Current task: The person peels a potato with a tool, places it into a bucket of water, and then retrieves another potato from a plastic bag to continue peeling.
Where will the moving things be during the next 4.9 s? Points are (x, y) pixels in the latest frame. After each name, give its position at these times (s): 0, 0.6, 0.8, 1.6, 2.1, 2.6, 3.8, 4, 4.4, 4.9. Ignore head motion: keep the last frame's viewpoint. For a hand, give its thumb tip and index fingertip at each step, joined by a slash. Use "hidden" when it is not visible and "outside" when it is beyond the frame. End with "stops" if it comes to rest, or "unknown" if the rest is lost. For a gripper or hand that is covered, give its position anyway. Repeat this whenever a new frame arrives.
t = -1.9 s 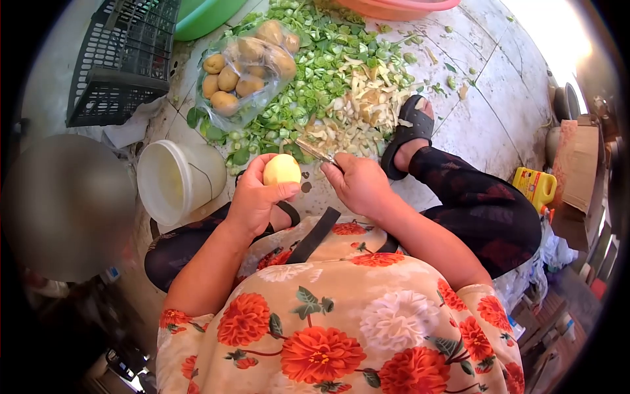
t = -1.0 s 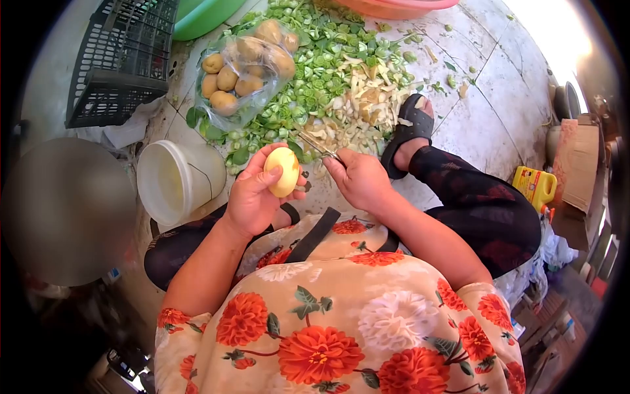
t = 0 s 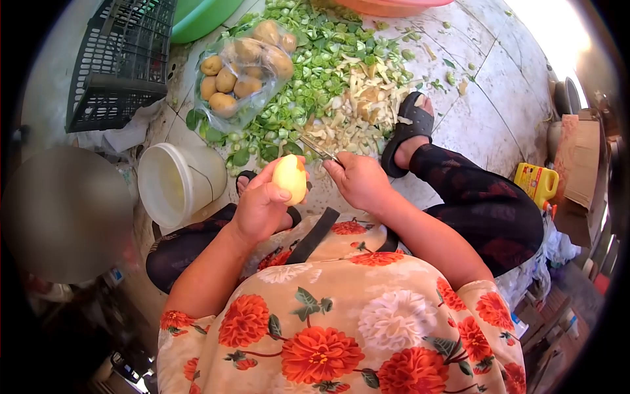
small peeled potato: (289, 178) (279, 171) (283, 175) (276, 171) (281, 175) (287, 174) (254, 175) (162, 170) hidden hidden
metal vegetable peeler: (323, 152) (310, 156) (306, 160) (317, 149) (318, 148) (320, 144) (324, 150) (325, 144) stops
left hand: (282, 187)/(299, 156) (283, 180)/(289, 154) (279, 180)/(289, 158) (275, 177)/(284, 157) (281, 186)/(296, 162) (291, 191)/(299, 160) (272, 197)/(257, 156) (178, 185)/(167, 161) (162, 184)/(158, 166) (217, 93)/(202, 89)
right hand: (328, 165)/(341, 172) (318, 172)/(332, 177) (315, 175)/(331, 177) (323, 164)/(337, 168) (322, 166)/(335, 168) (326, 162)/(340, 167) (326, 164)/(338, 169) (327, 160)/(338, 166) (327, 162)/(340, 166) (323, 156)/(333, 156)

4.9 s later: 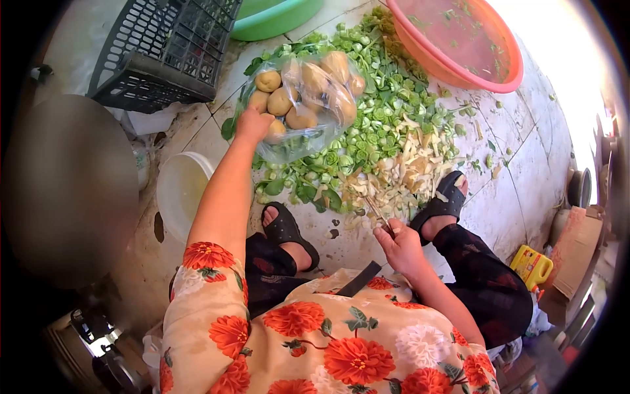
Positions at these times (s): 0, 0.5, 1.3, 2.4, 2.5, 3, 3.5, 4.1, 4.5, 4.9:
metal vegetable peeler: (381, 218) (385, 195) (386, 248) (397, 220) (375, 247) (366, 250) (365, 255) (375, 250) (399, 229) (405, 217)
large oval potato: (274, 130) (267, 130) (374, 238) (360, 250) (357, 244) (354, 242) (353, 239) (358, 242) (365, 249) (364, 260)
left hand: (272, 118)/(254, 106) (276, 121)/(258, 127) (381, 274)/(381, 202) (369, 284)/(367, 231) (369, 275)/(362, 226) (369, 275)/(356, 223) (367, 271)/(354, 220) (372, 270)/(359, 222) (369, 277)/(368, 221) (362, 283)/(374, 231)
right hand: (377, 232)/(384, 231) (381, 209)/(387, 217) (395, 267)/(400, 263) (400, 235)/(402, 240) (387, 259)/(393, 260) (379, 262)/(385, 263) (378, 264)/(385, 264) (382, 264)/(390, 263) (400, 243)/(404, 244) (407, 227)/(412, 235)

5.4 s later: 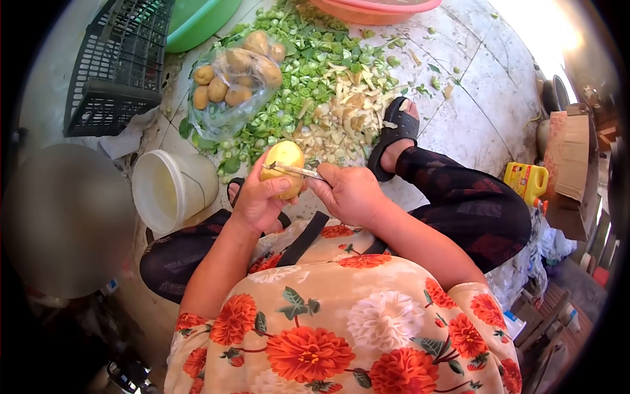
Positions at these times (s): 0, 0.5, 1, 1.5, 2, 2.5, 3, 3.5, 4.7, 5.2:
metal vegetable peeler: (300, 171) (299, 166) (302, 169) (300, 172) (314, 150) (323, 139) (335, 141) (307, 158) (297, 179) (327, 134)
left hand: (285, 182)/(284, 145) (283, 179)/(279, 144) (293, 186)/(283, 151) (279, 177)/(278, 140) (272, 179)/(283, 143) (275, 179)/(289, 143) (290, 196)/(303, 153) (293, 187)/(294, 149) (297, 194)/(290, 154) (293, 203)/(288, 160)
right hand: (310, 184)/(325, 186) (309, 177)/(322, 180) (312, 180)/(326, 182) (309, 183)/(322, 187) (319, 163)/(328, 170) (326, 149)/(338, 160) (333, 148)/(344, 157) (313, 172)/(322, 176) (309, 190)/(324, 191) (334, 147)/(345, 155)

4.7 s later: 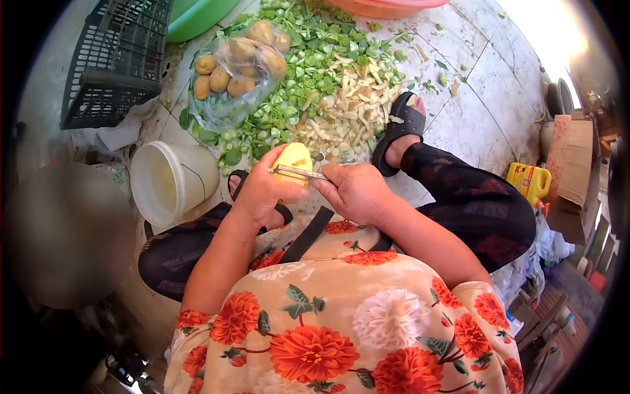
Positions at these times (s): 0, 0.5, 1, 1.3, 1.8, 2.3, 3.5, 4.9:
metal vegetable peeler: (303, 173) (335, 128) (346, 124) (318, 147) (330, 134) (331, 137) (311, 156) (335, 123)
left hand: (304, 190)/(296, 147) (300, 199)/(293, 153) (301, 199)/(297, 154) (305, 185)/(293, 141) (302, 184)/(283, 143) (300, 187)/(282, 144) (303, 179)/(282, 146) (290, 168)/(286, 146)
right hand: (316, 185)/(331, 187) (342, 141)/(353, 150) (344, 139)/(355, 147) (326, 157)/(340, 164) (338, 146)/(348, 156) (338, 150)/(348, 159) (319, 171)/(335, 176) (343, 142)/(356, 152)

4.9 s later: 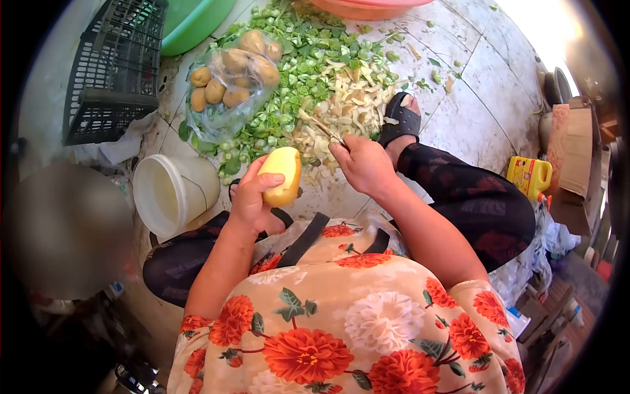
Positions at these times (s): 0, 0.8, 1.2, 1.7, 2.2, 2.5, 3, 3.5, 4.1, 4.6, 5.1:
metal vegetable peeler: (326, 130) (332, 141) (305, 162) (300, 169) (310, 156) (324, 153) (301, 165) (295, 173) (293, 171) (314, 141) (306, 148)
large oval potato: (282, 176) (287, 179) (284, 175) (282, 172) (285, 174) (291, 182) (279, 166) (279, 166) (275, 166) (297, 177) (285, 171)
left hand: (282, 177)/(279, 155) (293, 206)/(289, 151) (290, 190)/(287, 151) (281, 187)/(286, 147) (298, 187)/(282, 148) (303, 202)/(288, 153) (267, 167)/(275, 137) (284, 180)/(283, 143) (278, 179)/(280, 146) (299, 195)/(291, 153) (283, 165)/(284, 145)
right hand: (334, 148)/(348, 157) (336, 152)/(349, 161) (314, 174)/(327, 179) (309, 182)/(322, 185) (317, 166)/(334, 174) (331, 160)/(346, 167) (314, 176)/(326, 181) (305, 182)/(320, 187) (306, 178)/(321, 183) (314, 156)/(319, 153) (309, 163)/(317, 165)

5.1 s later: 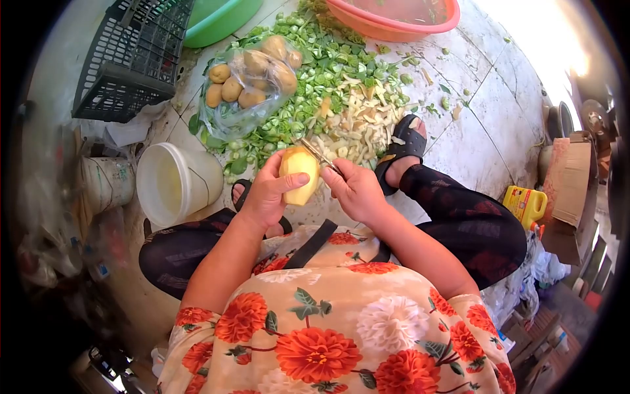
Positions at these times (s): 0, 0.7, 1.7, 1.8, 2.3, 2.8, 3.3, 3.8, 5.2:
metal vegetable peeler: (321, 157) (310, 178) (321, 170) (340, 164) (338, 165) (325, 167) (312, 172) (321, 165) (309, 175)
left hand: (299, 169)/(300, 151) (306, 197)/(297, 165) (307, 202)/(291, 168) (310, 201)/(293, 166) (313, 203)/(298, 173) (297, 185)/(308, 168) (306, 182)/(303, 159) (309, 189)/(295, 163) (302, 181)/(296, 156)
right hand: (322, 171)/(329, 174) (317, 192)/(332, 191) (331, 182)/(344, 186) (341, 173)/(353, 179) (341, 174)/(353, 181) (327, 177)/(340, 183) (321, 186)/(335, 189) (327, 177)/(341, 182) (321, 189)/(335, 191)

